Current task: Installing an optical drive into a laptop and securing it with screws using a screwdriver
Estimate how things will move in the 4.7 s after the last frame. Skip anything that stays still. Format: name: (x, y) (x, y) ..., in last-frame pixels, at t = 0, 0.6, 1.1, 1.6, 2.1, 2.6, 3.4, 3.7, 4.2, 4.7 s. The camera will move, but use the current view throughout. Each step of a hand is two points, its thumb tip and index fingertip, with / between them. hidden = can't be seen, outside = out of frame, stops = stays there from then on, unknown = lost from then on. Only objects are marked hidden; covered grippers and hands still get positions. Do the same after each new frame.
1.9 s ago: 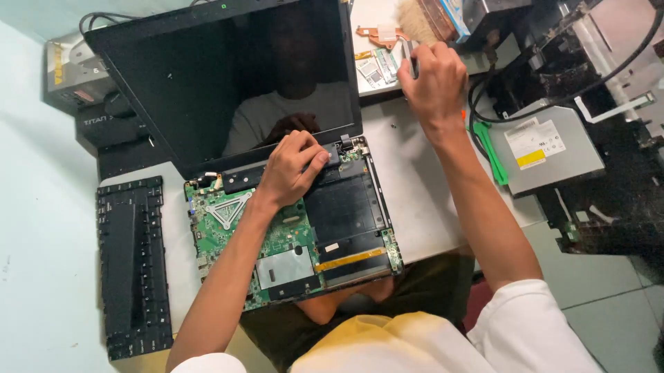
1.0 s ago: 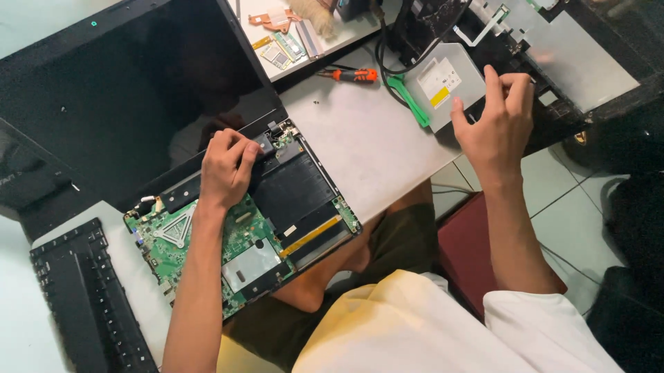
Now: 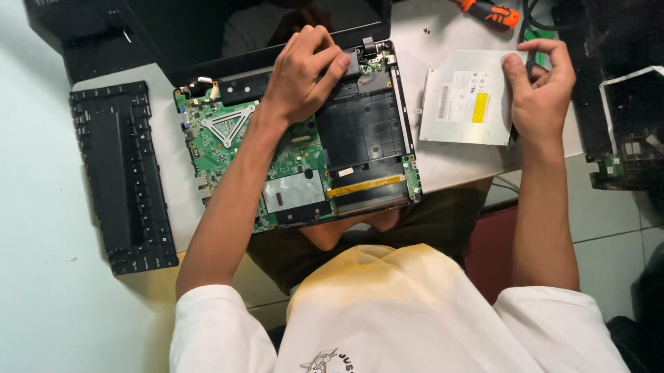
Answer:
silver optical drive with yellow label: (472, 97) (444, 99) (433, 107) (417, 109) (393, 116) (353, 126) (350, 127) (342, 127) (355, 123) (355, 123)
left hand: (347, 59)/(341, 64) (346, 60)/(343, 67) (345, 63)/(340, 72) (345, 64)/(339, 75) (344, 65)/(338, 75) (325, 56)/(334, 74) (326, 55)/(325, 73) (333, 57)/(330, 70) (338, 60)/(334, 63) (341, 58)/(339, 66)
right hand: (509, 59)/(522, 48) (448, 115)/(458, 59) (455, 153)/(427, 82) (435, 149)/(419, 88) (427, 127)/(418, 77) (402, 124)/(397, 102) (401, 123)/(397, 110) (404, 120)/(390, 109) (470, 22)/outside (483, 26)/(485, 11)

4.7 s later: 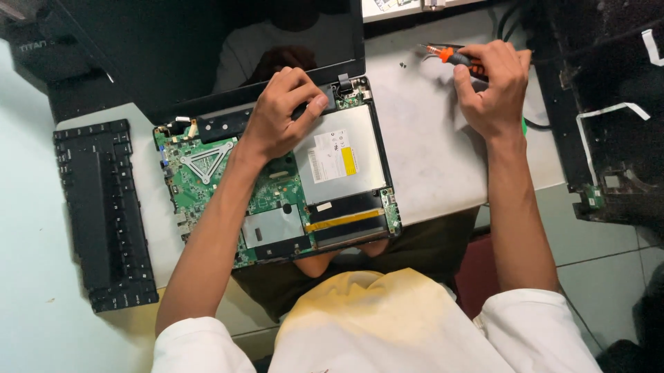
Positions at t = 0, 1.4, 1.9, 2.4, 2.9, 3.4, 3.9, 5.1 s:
orange and black screwdriver: (459, 60) (454, 73) (453, 73) (452, 74) (439, 83) (437, 91) (441, 91) (454, 78)
tiny screw: (403, 65) (403, 64) (406, 56) (405, 59) (392, 75) (394, 88) (395, 86) (396, 72)
left hand: (324, 100)/(322, 105) (412, 71)/(403, 61) (400, 72)/(394, 72) (412, 66)/(415, 45) (401, 84)/(399, 76) (404, 96)/(401, 88) (403, 92)/(403, 85) (375, 76)/(364, 29)
right hand: (459, 68)/(460, 54) (456, 83)/(456, 68) (459, 81)/(458, 70) (461, 84)/(460, 72) (449, 93)/(445, 79) (442, 98)/(441, 85) (452, 98)/(447, 86) (456, 84)/(465, 64)

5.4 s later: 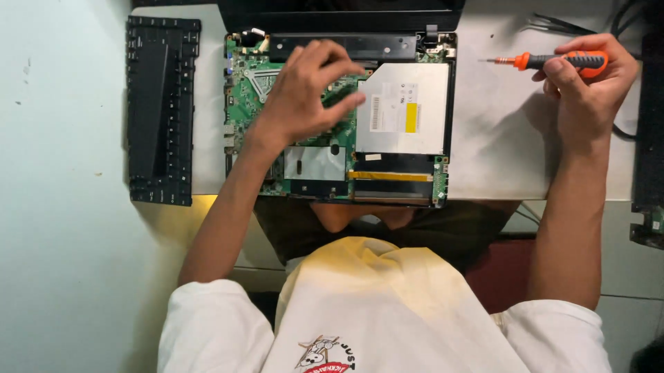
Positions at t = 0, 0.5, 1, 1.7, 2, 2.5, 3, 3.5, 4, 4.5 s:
orange and black screwdriver: (548, 62) (408, 86) (380, 88) (362, 82) (349, 83) (339, 85) (341, 82) (343, 80) (348, 82) (348, 84)
tiny screw: (481, 60) (359, 110) (342, 112) hidden hidden hidden hidden hidden hidden hidden
left hand: (361, 94)/(361, 72) (348, 137)/(342, 87) (350, 138)/(343, 91) (354, 135)/(341, 94) (330, 118)/(333, 82) (359, 121)/(346, 85) (351, 111)/(342, 89) (347, 105)/(355, 87) (349, 103)/(353, 87) (356, 106)/(359, 91)
right hand: (552, 61)/(565, 52) (400, 93)/(409, 79) (373, 95)/(372, 80) (344, 93)/(380, 78) (333, 81)/(349, 61) (319, 74)/(353, 66) (305, 85)/(367, 75) (348, 89)/(342, 55) (340, 83)/(362, 71) (340, 87)/(360, 64)

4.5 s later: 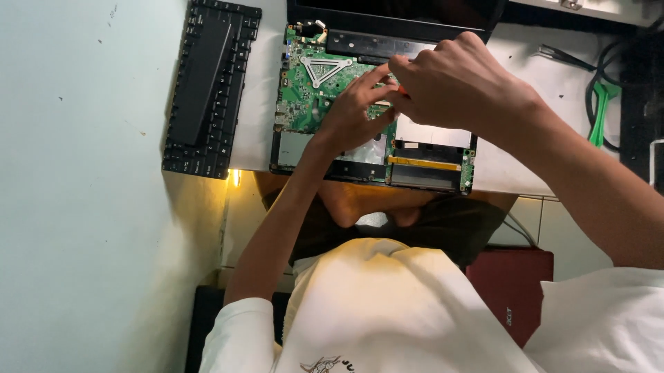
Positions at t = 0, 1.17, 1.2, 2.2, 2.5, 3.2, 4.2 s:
orange and black screwdriver: (402, 90) (407, 92) (405, 90) (401, 97) (406, 97) (435, 65) hidden
left hand: (396, 114)/(402, 101) (399, 118)/(403, 98) (397, 119)/(404, 98) (377, 106)/(396, 78) (372, 106)/(394, 83) (311, 102)/(315, 93) (319, 135)/(306, 93)
right hand: (394, 92)/(415, 74) (383, 97)/(433, 80) (379, 102)/(429, 73) (407, 96)/(418, 92) (418, 100)/(421, 91) (436, 87)/(430, 62) (407, 107)/(413, 90)

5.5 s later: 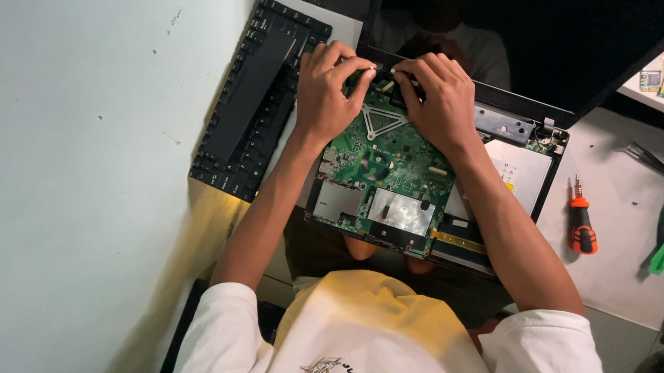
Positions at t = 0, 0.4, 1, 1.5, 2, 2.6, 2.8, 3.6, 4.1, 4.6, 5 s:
display cable with white connector: (385, 73) (380, 75) (381, 80) (381, 81) (379, 82) (379, 84) (375, 87) (376, 94) (375, 92) (376, 90) (384, 98)
left hand: (371, 70)/(370, 70) (369, 74)/(371, 69) (373, 91)/(377, 79) (374, 94)/(377, 82) (374, 93)/(378, 84) (374, 89)/(377, 81) (374, 94)/(376, 83) (379, 93)/(376, 84) (365, 86)/(365, 69) (365, 81)/(373, 65) (374, 89)/(374, 85)
right hand: (398, 73)/(399, 68) (398, 81)/(388, 75) (406, 87)/(384, 77) (409, 90)/(386, 74) (408, 91)/(384, 76) (408, 86)/(396, 74) (404, 84)/(398, 75) (397, 83)/(393, 74) (407, 79)/(400, 58) (393, 79)/(381, 72) (393, 65)/(388, 59)

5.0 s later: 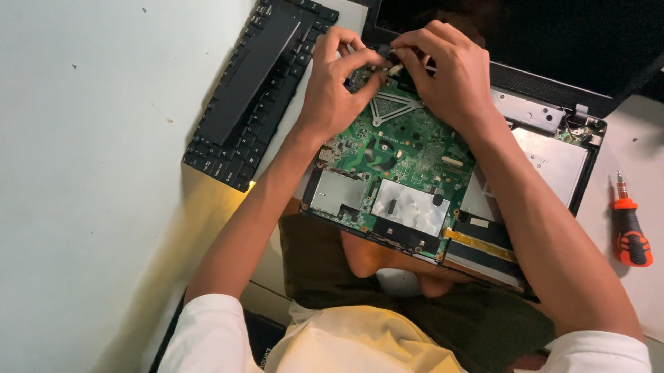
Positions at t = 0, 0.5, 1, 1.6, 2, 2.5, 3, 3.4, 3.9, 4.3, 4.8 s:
left hand: (383, 77)/(383, 71) (385, 72)/(386, 65) (375, 74)/(388, 54) (372, 74)/(384, 59) (366, 74)/(385, 54) (368, 75)/(379, 69) stops
right hand: (403, 50)/(397, 43) (407, 67)/(392, 54) (402, 60)/(397, 55) (407, 67)/(394, 58) (411, 67)/(391, 54) (415, 67)/(393, 58) (417, 68)/(393, 59) (416, 70)/(392, 61) (417, 70)/(393, 62) (419, 71)/(397, 61) (422, 68)/(398, 60)

